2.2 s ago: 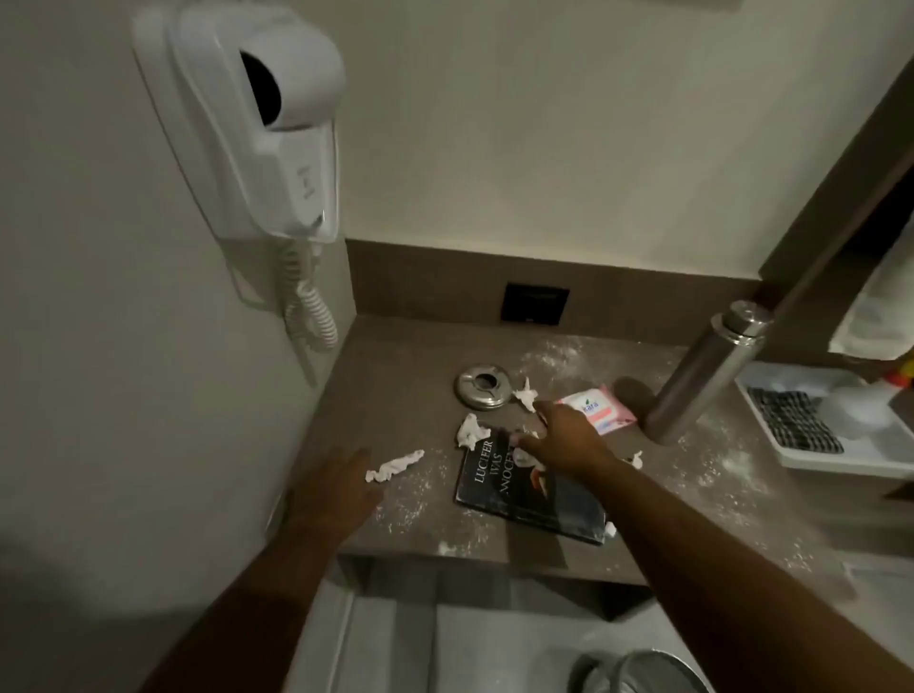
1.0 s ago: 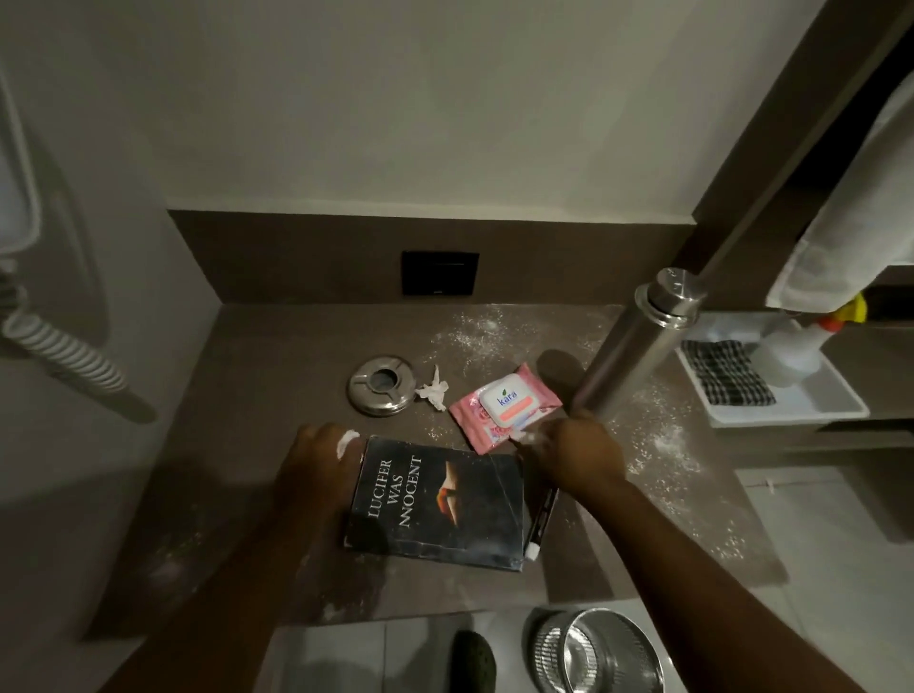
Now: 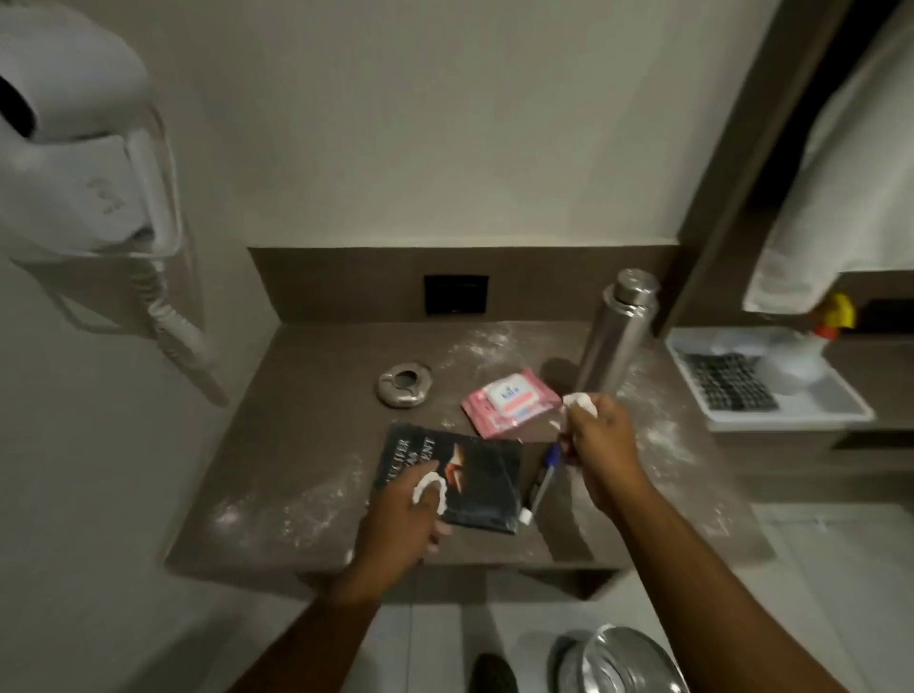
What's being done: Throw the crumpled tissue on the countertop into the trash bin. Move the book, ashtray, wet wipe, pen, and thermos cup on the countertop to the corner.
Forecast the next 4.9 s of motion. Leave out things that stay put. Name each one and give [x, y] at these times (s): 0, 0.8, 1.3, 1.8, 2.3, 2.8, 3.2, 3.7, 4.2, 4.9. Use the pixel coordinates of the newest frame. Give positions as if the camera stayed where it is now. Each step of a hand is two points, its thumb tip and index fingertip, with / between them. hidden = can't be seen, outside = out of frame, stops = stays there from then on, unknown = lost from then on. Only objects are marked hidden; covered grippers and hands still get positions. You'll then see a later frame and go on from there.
black paperback book: [451, 474] [451, 474] [451, 474] [451, 474] [451, 474] [443, 477] [432, 482] [309, 366] [290, 347] [284, 355]
round metal ashtray: [404, 384] [404, 384] [404, 384] [404, 384] [404, 384] [404, 384] [404, 384] [404, 384] [404, 384] [389, 358]
left hand: [437, 482]/[444, 466] [655, 688]/[649, 692] [619, 659]/[604, 683] [618, 678]/outside [450, 600]/[442, 591] [471, 501]/[452, 503] [431, 494]/[420, 492] [311, 386]/[294, 368] [267, 401]/[268, 389] [369, 362]/[375, 353]
right hand: [567, 409]/[565, 408] outside outside [770, 664]/[734, 689] [570, 554]/[556, 585] [454, 463]/[465, 451] [440, 452]/[452, 447] [335, 365]/[339, 349] [303, 383]/[313, 374] [405, 363]/[407, 364]

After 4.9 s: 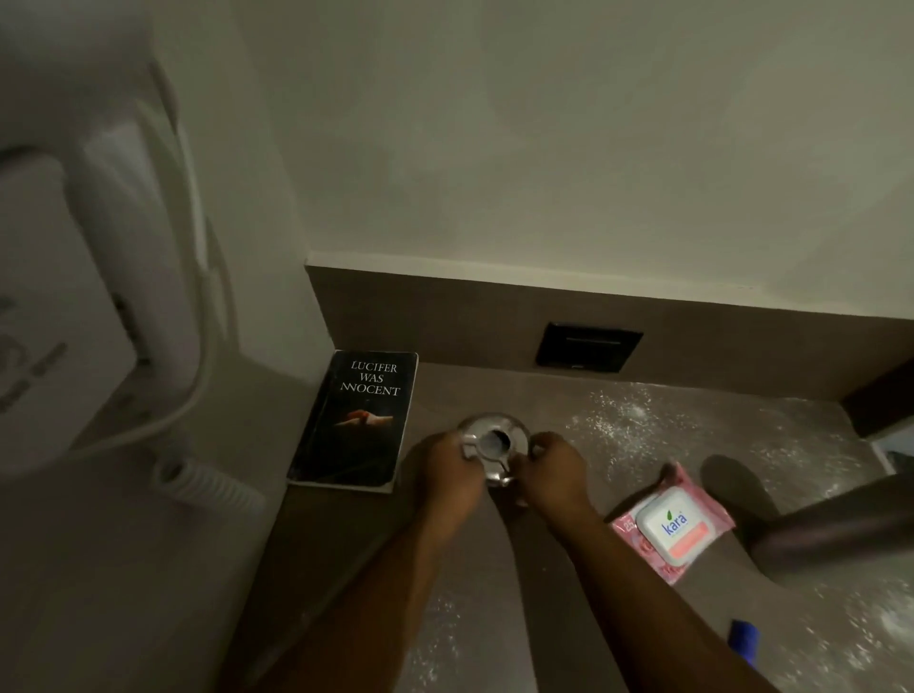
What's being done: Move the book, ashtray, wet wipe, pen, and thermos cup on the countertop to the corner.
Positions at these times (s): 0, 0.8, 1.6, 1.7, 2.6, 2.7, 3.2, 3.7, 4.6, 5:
round metal ashtray: [494, 446] [452, 391] stops
pink wet wipe pack: [673, 523] [648, 540] [447, 405] [399, 396] [350, 398] stops
marker pen with blue cap: [743, 646] [743, 646] [743, 646] [743, 646] [743, 646] outside [644, 573] [409, 406] [386, 400] [386, 400]
left hand: [469, 457]/[474, 436] [583, 485]/[579, 476] [420, 430]/[421, 415] [375, 423]/[375, 411] [663, 619]/[664, 603] [728, 675]/[715, 664] [664, 651]/[634, 643] [393, 456]/[402, 456] [541, 507]/[538, 501] [785, 599]/[741, 535]
right hand: [516, 457]/[518, 455] [669, 488]/[692, 479] [466, 422]/[459, 415] [416, 411]/[412, 409] [745, 577]/[748, 602] [751, 627]/[782, 675] [633, 558]/[648, 581] [399, 419]/[402, 420] [604, 437]/[595, 449] outside

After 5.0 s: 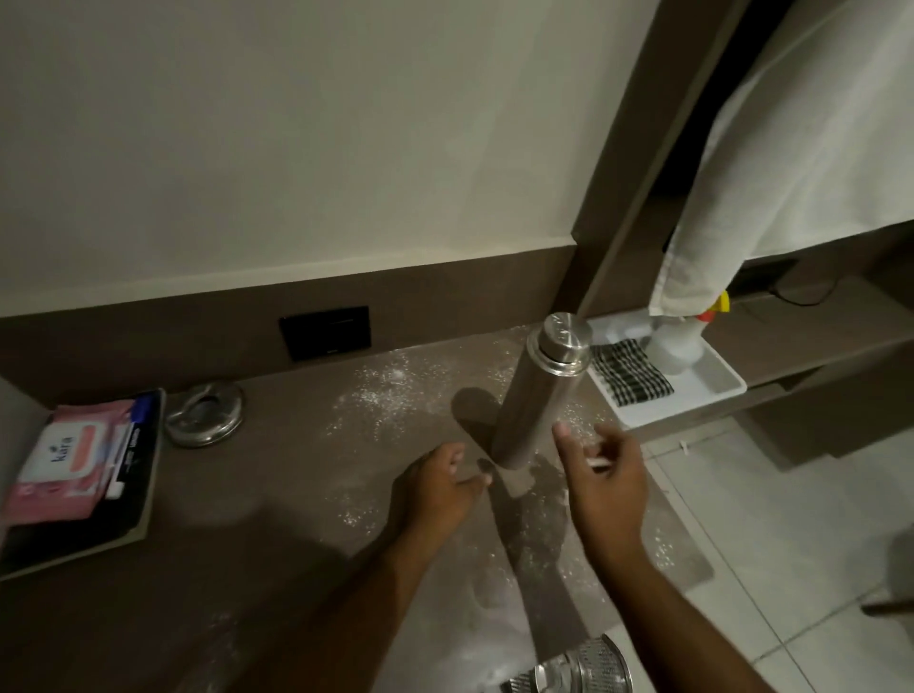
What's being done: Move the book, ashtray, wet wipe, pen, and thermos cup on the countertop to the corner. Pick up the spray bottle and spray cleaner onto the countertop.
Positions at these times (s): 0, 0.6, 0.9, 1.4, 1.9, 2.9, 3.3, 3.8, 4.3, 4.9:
steel thermos bottle: [540, 391] [378, 366] [165, 396] [135, 418] [140, 448] stops
spray bottle with yellow trigger: [680, 340] [680, 340] [680, 340] [680, 340] [680, 340] [680, 340] [682, 339] [725, 384] [732, 691] outside
left hand: [492, 477]/[466, 443] [402, 436]/[378, 403] [208, 459]/[154, 413] [183, 471]/[133, 429] [416, 527]/[370, 507] [703, 350]/[680, 338] [690, 360]/[668, 344] [780, 430]/[725, 370] outside/[740, 668] outside
right hand: [559, 426]/[587, 422] [320, 363]/[367, 319] [52, 402]/[126, 336] [12, 434]/[88, 362] [418, 443]/[450, 402] [768, 320]/[783, 316] [695, 306]/[699, 314] [768, 328]/[766, 330] [738, 638]/[752, 658] outside

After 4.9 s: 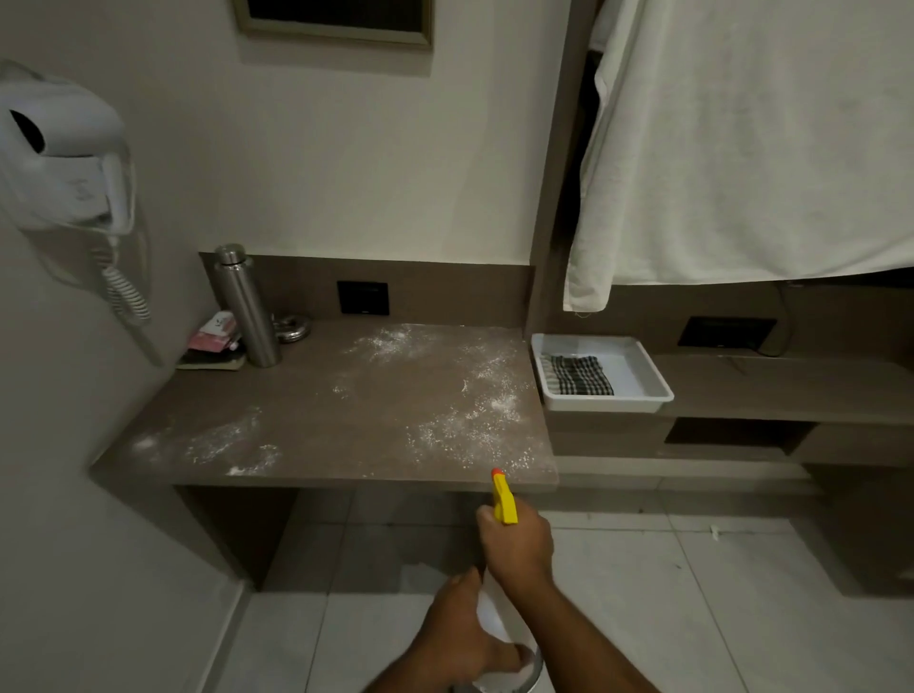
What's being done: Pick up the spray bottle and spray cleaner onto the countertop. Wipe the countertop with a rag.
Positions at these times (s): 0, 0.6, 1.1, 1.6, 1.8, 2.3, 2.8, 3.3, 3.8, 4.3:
spray bottle with yellow trigger: [501, 589] [507, 583] [382, 560] [389, 532] [458, 505] [510, 494] [595, 391] [629, 353] [621, 358] [621, 358]
left hand: [539, 653]/[498, 566] [535, 631]/[509, 560] [414, 582]/[386, 532] [393, 553]/[377, 516] [459, 529]/[443, 479] [516, 525]/[495, 473] [596, 416]/[570, 384] [628, 352]/[634, 344] [580, 374]/[576, 372] [565, 368]/[564, 371]
right hand: [486, 510]/[491, 533] [495, 494]/[497, 514] [330, 494]/[342, 501] [334, 459]/[342, 472] [418, 432]/[423, 446] [466, 417]/[473, 429] [579, 354]/[591, 362] [632, 328]/[643, 329] [621, 354]/[629, 360] [599, 359]/[599, 366]

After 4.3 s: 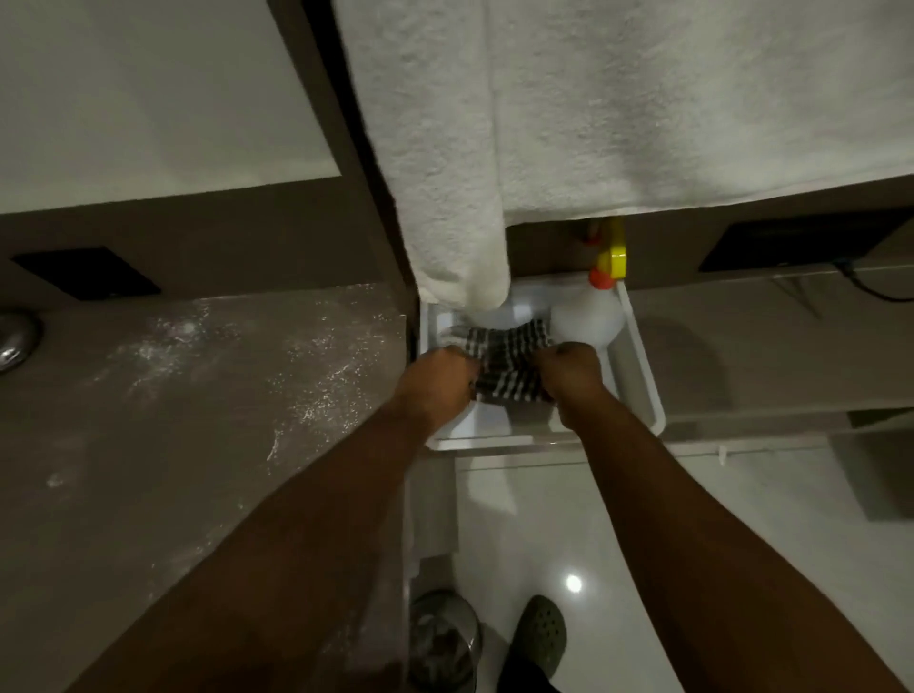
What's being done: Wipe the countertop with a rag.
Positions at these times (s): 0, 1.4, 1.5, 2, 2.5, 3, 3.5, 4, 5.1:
black and white checkered rag: [500, 360] [217, 461] [256, 397] [197, 369] [124, 471] [76, 527] [178, 543] [264, 552] [346, 481]
left hand: [464, 379]/[470, 373] outside/[3, 438] outside/[11, 443] outside outside outside/[2, 452] [105, 468]/[92, 424] [103, 462]/[88, 431] [93, 464]/[83, 426]
right hand: [533, 349]/[532, 363] [157, 452]/[218, 402] [196, 378]/[255, 343] [138, 375]/[177, 336] [52, 503]/[91, 453] outside/[38, 499] [103, 540]/[158, 483] [198, 530]/[259, 483] [293, 471]/[337, 421]

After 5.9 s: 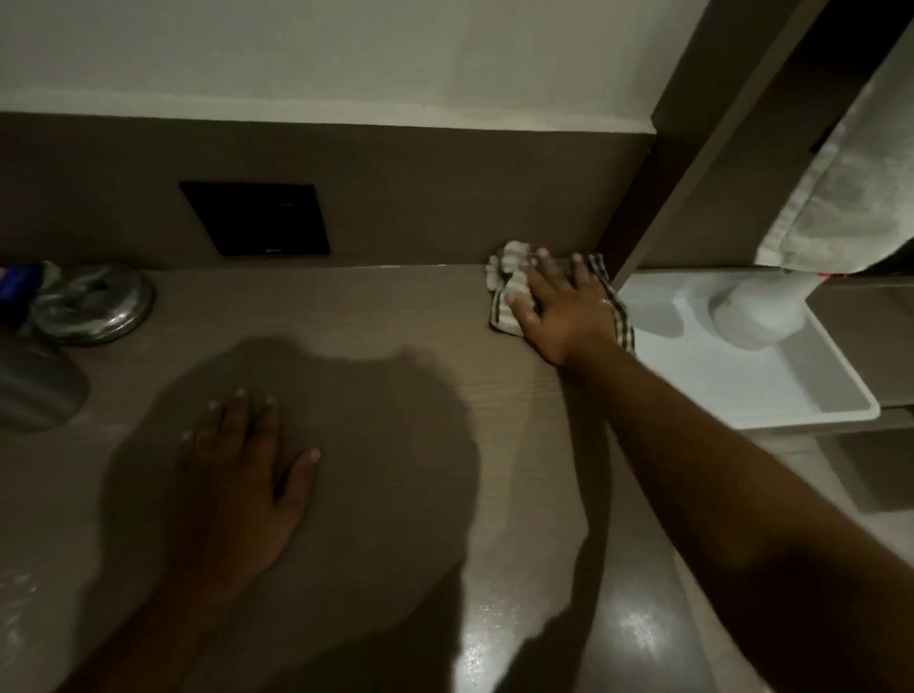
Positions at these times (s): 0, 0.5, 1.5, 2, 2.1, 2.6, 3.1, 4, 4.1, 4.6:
black and white checkered rag: [557, 297] [302, 329] [543, 292] [411, 290] [351, 294] [541, 332] [438, 469] outside outside outside
left hand: [312, 453]/[266, 416] [321, 438]/[275, 425] [312, 460]/[270, 417] [312, 458]/[270, 416] [311, 458]/[269, 419] [314, 458]/[269, 404] [327, 425]/[296, 396] outside outside outside/[34, 606]
right hand: [514, 297]/[531, 264] [285, 379]/[275, 333] [524, 305]/[529, 273] [354, 296]/[408, 263] [298, 309]/[338, 270] [483, 342]/[520, 313] [502, 447]/[526, 388] [330, 579]/[380, 511] [305, 580]/[366, 507] [298, 588]/[365, 505]

